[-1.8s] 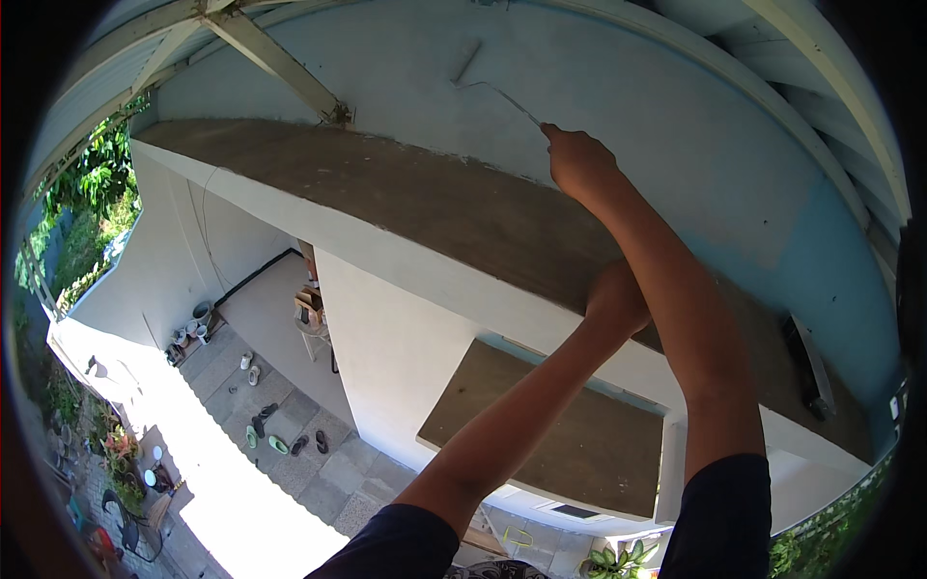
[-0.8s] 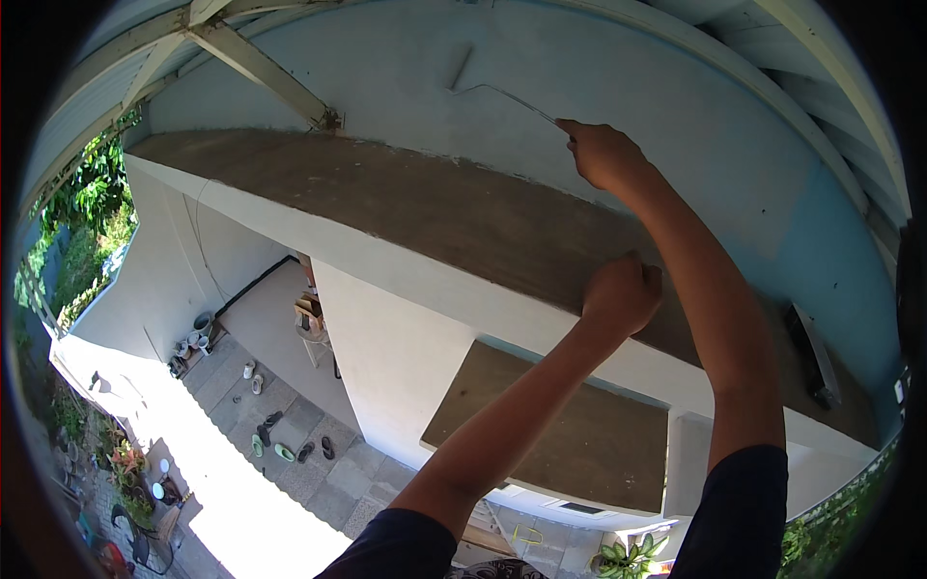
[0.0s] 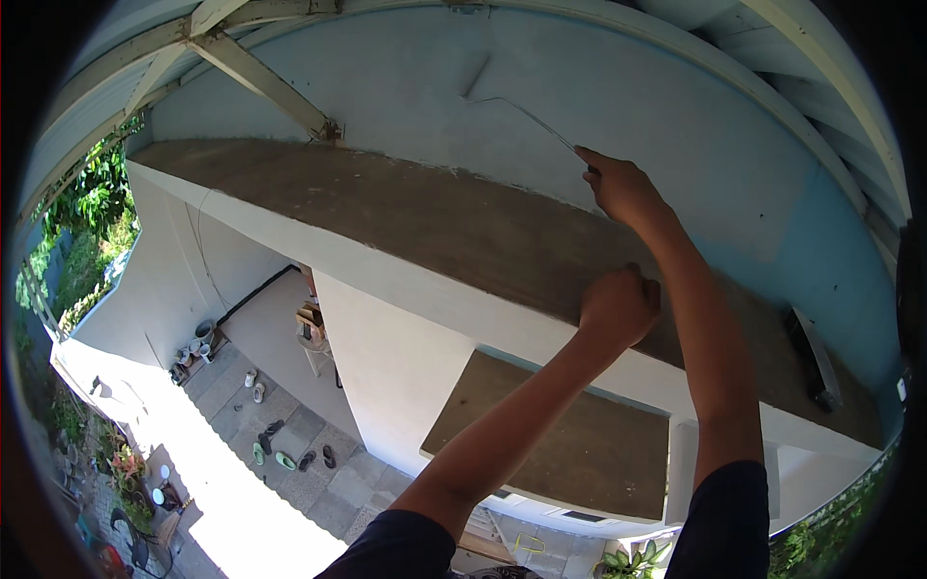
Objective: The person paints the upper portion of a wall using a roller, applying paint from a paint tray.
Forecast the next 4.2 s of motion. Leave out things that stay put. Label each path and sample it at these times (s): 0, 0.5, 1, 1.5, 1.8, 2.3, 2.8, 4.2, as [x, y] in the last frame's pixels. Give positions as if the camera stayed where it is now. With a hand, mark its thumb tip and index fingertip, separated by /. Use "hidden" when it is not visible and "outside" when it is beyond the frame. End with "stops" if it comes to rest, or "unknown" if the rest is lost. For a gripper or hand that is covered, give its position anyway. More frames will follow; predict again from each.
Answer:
long-handled paint roller: [539, 123] [506, 98] [552, 137] [560, 142] [571, 157] [546, 128] [497, 89] [708, 281]
left hand: [649, 291]/[632, 288] [647, 294]/[631, 291] [642, 284]/[625, 291] [646, 280]/[630, 289] [649, 286]/[632, 293] [647, 295]/[632, 297] [649, 300]/[637, 290] [642, 270]/[621, 296]
right hand: [587, 177]/[578, 152] [549, 142]/[540, 118] [590, 182]/[583, 158] [605, 193]/[596, 165] [609, 213]/[603, 182] [587, 182]/[582, 154] [526, 130]/[529, 114] [713, 368]/[696, 359]

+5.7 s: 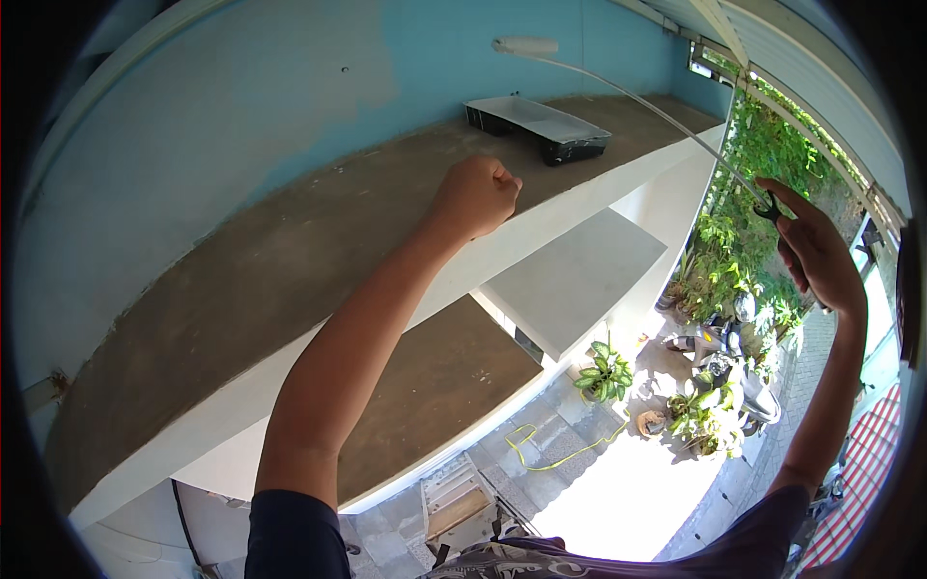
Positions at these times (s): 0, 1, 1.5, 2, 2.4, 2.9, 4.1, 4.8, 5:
long-handled paint roller: [687, 132] [687, 125] [680, 136] [660, 137] [684, 146] [708, 156] [588, 133] [611, 131] [628, 135]
left hand: [519, 185]/[502, 190] [556, 153]/[544, 139] [547, 152]/[542, 144] [543, 149]/[545, 144] [542, 149]/[543, 142] [545, 151]/[547, 143] [541, 154]/[543, 146] stops
right hand: [776, 221]/[755, 188] [775, 124]/[754, 119] [773, 142]/[748, 134] [730, 147]/[706, 137] [768, 161]/[746, 152] [790, 180]/[769, 165] [639, 143]/[621, 141] [665, 136]/[647, 134] [685, 144]/[670, 144]

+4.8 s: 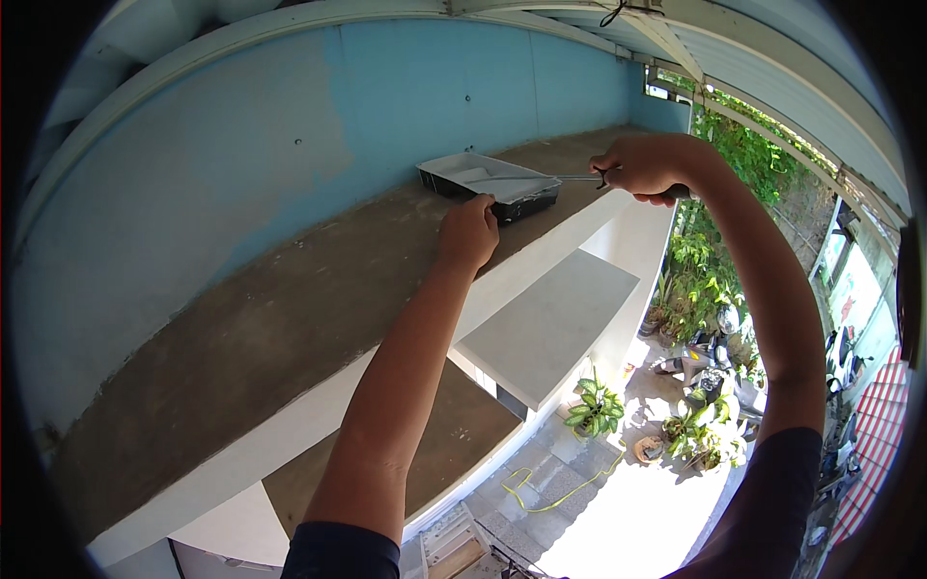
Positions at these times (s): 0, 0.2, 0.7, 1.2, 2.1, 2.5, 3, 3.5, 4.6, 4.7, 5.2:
long-handled paint roller: [558, 178] [575, 181] [585, 181] [607, 174] [614, 187] [642, 193] [620, 192] [598, 194] [594, 200] [608, 203] [626, 208]
left hand: [488, 210]/[490, 201] [486, 210]/[489, 200] [489, 210]/[491, 199] [488, 209]/[490, 198] [491, 209]/[493, 196] [493, 211]/[494, 197] [489, 212]/[491, 197] [490, 214]/[492, 196] [492, 215]/[496, 198] [499, 217]/[504, 201] [511, 218]/[508, 200]
right hand: [614, 176]/[597, 176] [636, 182]/[621, 183] [644, 181]/[625, 178] [678, 177]/[652, 166] [685, 195]/[660, 181] [726, 204]/[697, 186] [703, 206]/[677, 191] [665, 207]/[641, 189] [663, 216]/[642, 200] [678, 220]/[656, 202] [715, 237]/[690, 216]

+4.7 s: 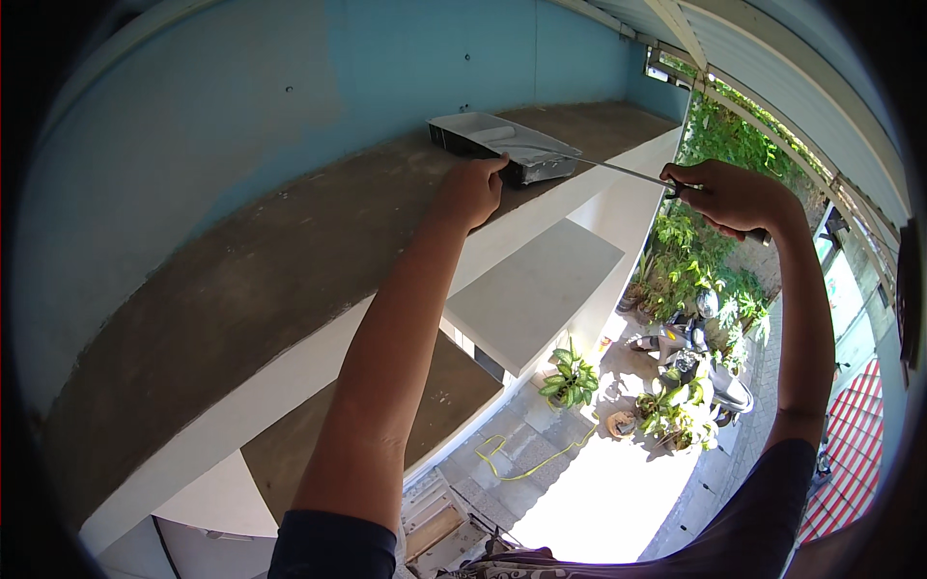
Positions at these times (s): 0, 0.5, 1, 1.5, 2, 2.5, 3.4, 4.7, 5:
long-handled paint roller: [611, 168] [630, 175] [635, 178] [633, 170] [621, 172] [626, 171] [583, 188] [522, 163] [491, 133]
black paint tray: [504, 145] [505, 142] [503, 143] [500, 140] [499, 139] [497, 139] [502, 138] [473, 148] [473, 148]
left hand: [495, 173]/[501, 158] [507, 175]/[505, 158] [534, 178]/[505, 166] [530, 167]/[510, 155] [529, 165]/[509, 150] [525, 166]/[506, 152] [511, 164]/[501, 153] [489, 178]/[480, 182] [257, 263]/[257, 259]
right hand: [682, 193]/[659, 173] [718, 214]/[693, 190] [728, 219]/[700, 191] [725, 206]/[698, 180] [713, 209]/[687, 183] [713, 209]/[688, 184] [637, 315]/[629, 285] [588, 284]/[575, 287] [589, 219]/[586, 228]

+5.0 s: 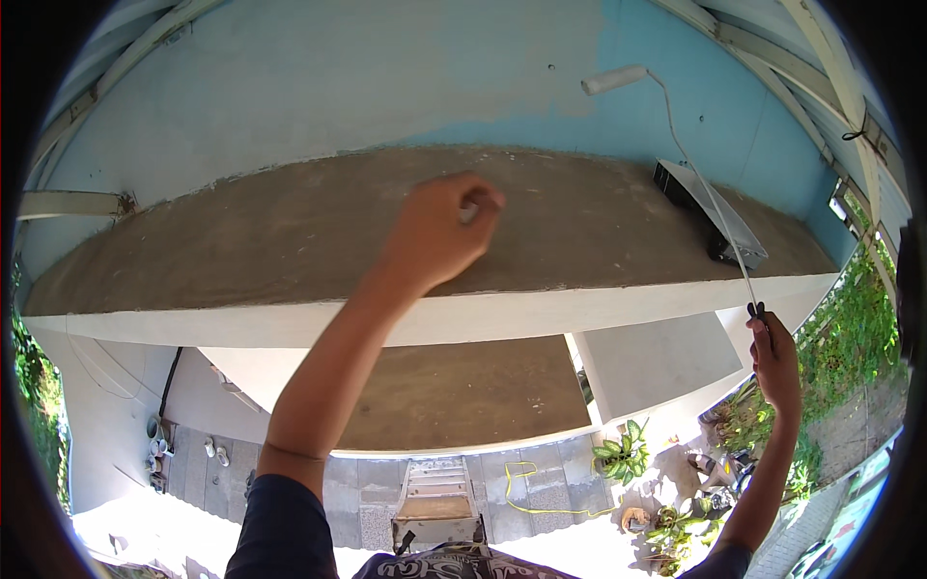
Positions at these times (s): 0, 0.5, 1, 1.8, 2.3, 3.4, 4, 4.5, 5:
long-handled paint roller: [716, 207] [571, 180] [520, 111] [530, 145] [548, 136] [518, 189] [520, 59] [562, 199] [560, 173]
left hand: [496, 204]/[492, 200] [350, 173]/[338, 168] [356, 174]/[338, 169] [354, 180]/[336, 176] [355, 177]/[338, 174] [349, 167]/[335, 169] stops
right hand: [755, 322]/[747, 328] [613, 321]/[620, 262] [540, 213]/[553, 165] [551, 245]/[560, 198] [588, 232]/[590, 184] [557, 285]/[560, 231] [542, 141]/[553, 99] [607, 299]/[605, 249] [601, 272]/[599, 223]

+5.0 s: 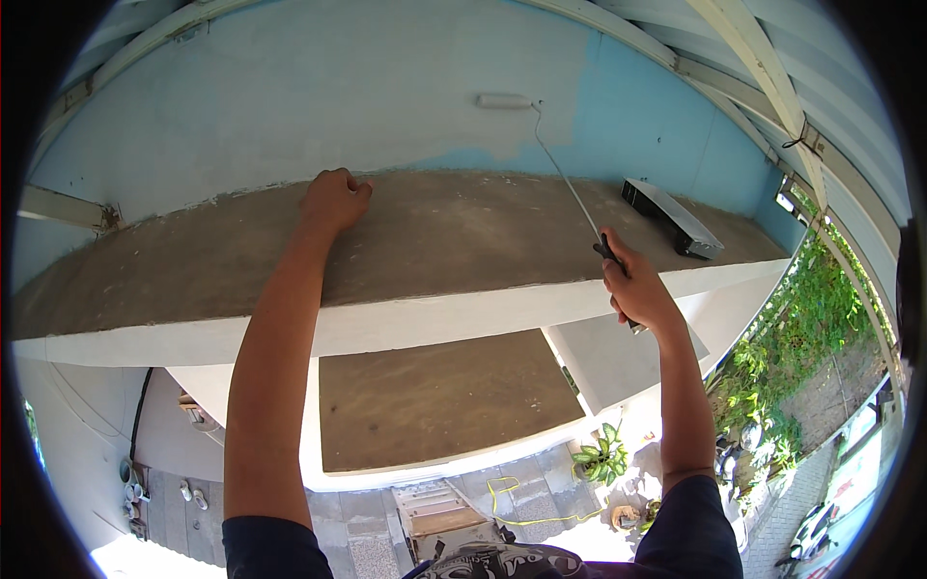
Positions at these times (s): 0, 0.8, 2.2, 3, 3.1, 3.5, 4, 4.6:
long-handled paint roller: [571, 190] [590, 201] [548, 147] [594, 161] [565, 157] [551, 155] [585, 166] [600, 174]
left hand: [369, 184]/[351, 187] [369, 185]/[351, 188] [361, 188]/[342, 192] [360, 184]/[339, 189] [356, 184]/[337, 189] [350, 181]/[330, 188] stops
right hand: [608, 265]/[601, 228] [643, 272]/[629, 241] [628, 188]/[604, 165] [678, 202]/[656, 181] [655, 197]/[631, 176] [640, 189]/[617, 172] [675, 212]/[657, 194] [682, 219]/[665, 200]

